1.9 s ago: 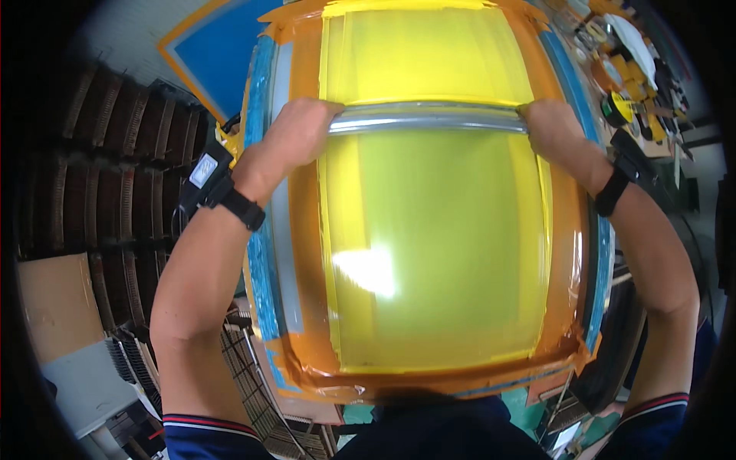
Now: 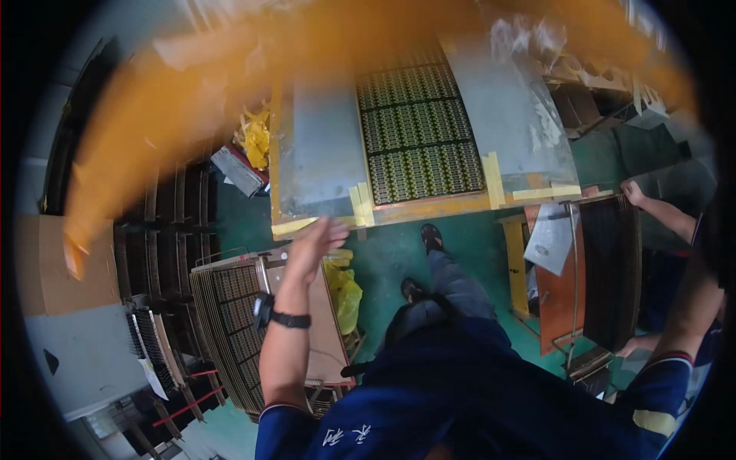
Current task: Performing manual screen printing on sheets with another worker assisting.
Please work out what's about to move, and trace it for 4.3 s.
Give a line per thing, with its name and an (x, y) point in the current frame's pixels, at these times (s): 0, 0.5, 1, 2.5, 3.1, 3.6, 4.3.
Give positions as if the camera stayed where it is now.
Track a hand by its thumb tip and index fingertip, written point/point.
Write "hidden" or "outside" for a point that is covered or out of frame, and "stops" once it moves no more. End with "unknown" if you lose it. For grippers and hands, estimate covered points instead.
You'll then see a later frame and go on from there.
orange-taped printing screen with yellow mesh: (333, 34) outside outside stops
black patterned sheet: (416, 121) (416, 121) (414, 99) (183, 358) (229, 366) (228, 357) (231, 344)
left hand: (322, 217)/(335, 220) (341, 181)/(344, 183) (343, 178)/(346, 182) (239, 440)/(234, 446) (278, 426)/(270, 434) (283, 428)/(272, 438) (277, 417)/(267, 418)

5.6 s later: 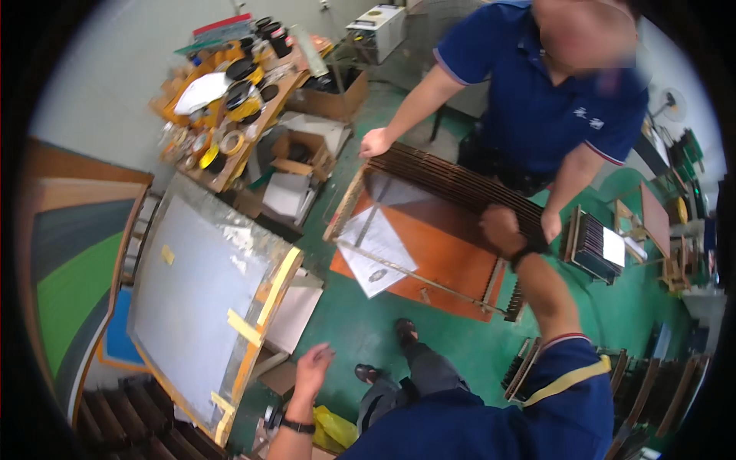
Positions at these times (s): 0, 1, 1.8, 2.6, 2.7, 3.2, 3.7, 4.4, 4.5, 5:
orange-taped printing screen with yellow mesh: (75, 282) (75, 282) (75, 282) (75, 282) (75, 282) (75, 282) (75, 282) (81, 260) (88, 249) (253, 304)
black patterned sheet: (449, 209) (253, 358) (246, 355) (236, 347) (235, 345) (231, 328) (236, 328) (250, 358) (250, 358) hidden
left hand: (329, 356)/(328, 346) (232, 372)/(235, 359) (352, 407)/(330, 397) (338, 404)/(316, 394) (338, 403)/(316, 394) (333, 404)/(309, 393) (331, 408)/(307, 396) (298, 431)/(276, 421) (290, 433)/(268, 420) outside/(331, 448)
right hand: (487, 223)/(491, 222) (312, 323)/(312, 323) (283, 293)/(282, 292) (277, 291)/(278, 292) (277, 290)/(278, 291) (284, 301)/(263, 260) (317, 315)/(284, 283) unknown

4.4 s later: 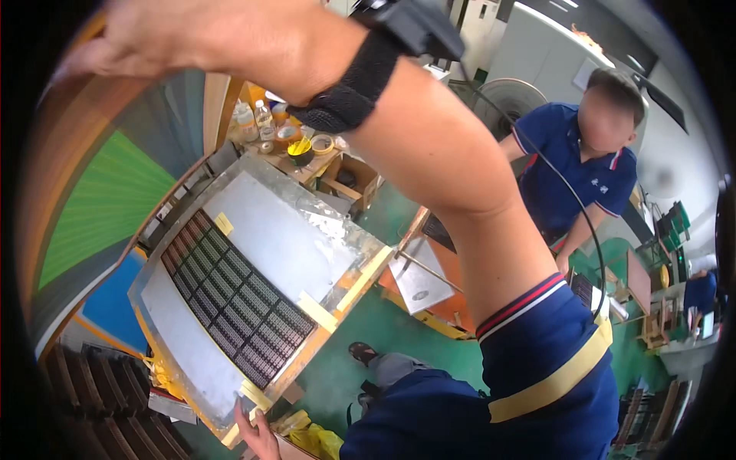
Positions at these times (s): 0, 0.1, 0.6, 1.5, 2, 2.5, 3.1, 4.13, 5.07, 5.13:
metal squeegee with green blade: hidden hidden (131, 230) (152, 226) (168, 222) (211, 346) (251, 433) (222, 352) (173, 225) (170, 224)
orange-taped printing screen with yellow mesh: (103, 201) (113, 196) (234, 294) (240, 293) (253, 299) stops
left hand: (249, 410)/(231, 398) (241, 405)/(223, 390) (276, 453)/(278, 441) outside/(323, 458) outside/(316, 456) (297, 445)/(298, 440) (279, 451)/(270, 446) (212, 381)/(212, 367) (145, 261)/(147, 251) (143, 260)/(145, 249)

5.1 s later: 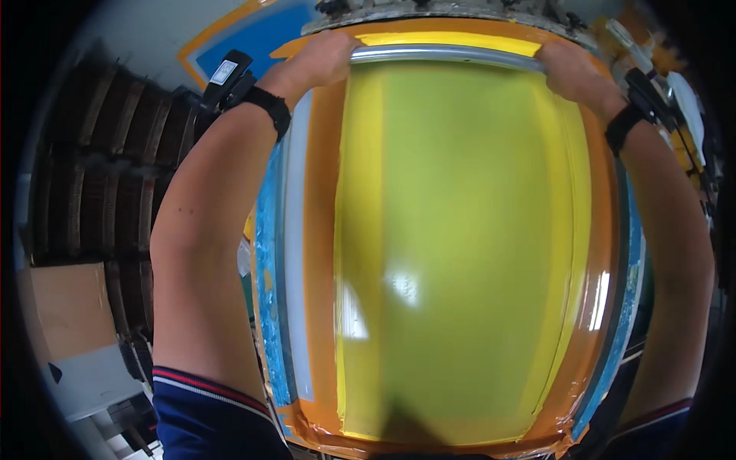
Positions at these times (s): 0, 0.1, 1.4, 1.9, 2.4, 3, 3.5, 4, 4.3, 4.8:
orange-taped printing screen with yellow mesh: (454, 236) (454, 236) (496, 215) (450, 396) hidden hidden hidden hidden hidden hidden
left hand: (344, 66)/(361, 53) (342, 62)/(358, 46) (289, 407)/(304, 389) (351, 381)/(361, 361) (358, 380)/(367, 359) (321, 392)/(352, 370) (249, 418)/(259, 399) outside outside outside

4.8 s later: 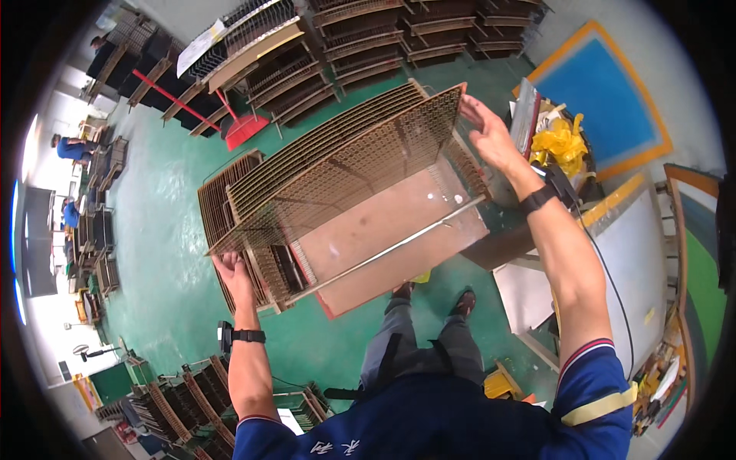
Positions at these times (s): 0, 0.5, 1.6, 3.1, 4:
black patterned sheet: (343, 184) (312, 192) hidden hidden hidden
black patterned sheet: hidden hidden hidden outside (620, 350)
left hand: (239, 261)/(215, 254) (244, 265)/(234, 252) (414, 176)/(415, 183) outside (562, 339)/(559, 343)
right hand: (476, 138)/(462, 97) (468, 141)/(459, 109) (473, 438)/(478, 433) outside (599, 390)/(594, 385)

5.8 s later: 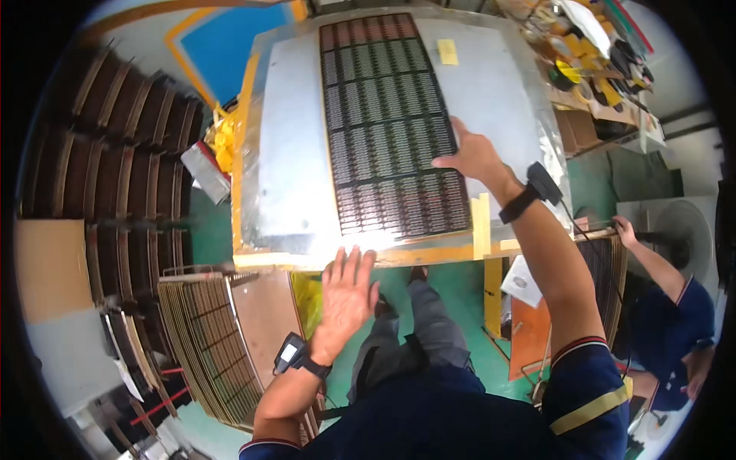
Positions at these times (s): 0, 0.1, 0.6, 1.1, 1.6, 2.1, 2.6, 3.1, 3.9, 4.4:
metal squeegee with green blade: hidden hidden hidden hidden hidden outside outside (379, 0) (406, 134) (391, 320)
orange-taped printing screen with yellow mesh: (144, 9) (144, 9) (144, 9) (144, 9) hidden (399, 143) (384, 123) (388, 118) (403, 131) (398, 145)
black patterned sheet: (385, 124) (392, 122) (412, 126) (422, 126) (422, 126) hidden hidden hidden hidden hidden
left hand: (375, 284)/(371, 253) (374, 283)/(372, 253) (375, 284)/(372, 253) (347, 291)/(334, 257) (335, 317)/(316, 283) (315, 325)/(322, 317) (329, 335)/(330, 328) (330, 358)/(329, 353) (317, 329)/(318, 323) (334, 333)/(333, 327)
right hand: (445, 161)/(460, 119) (445, 165)/(460, 120) (459, 187)/(469, 137) (544, 139)/(546, 114) unknown

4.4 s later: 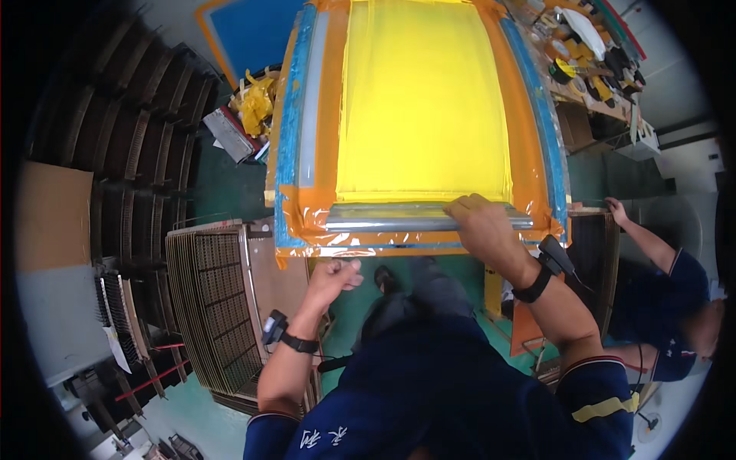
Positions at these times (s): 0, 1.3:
metal squeegee with green blade: (428, 217) (430, 108)
left hand: (354, 270)/(353, 267) (346, 114)/(362, 105)
right hand: (462, 221)/(452, 214) (505, 133)/(499, 129)

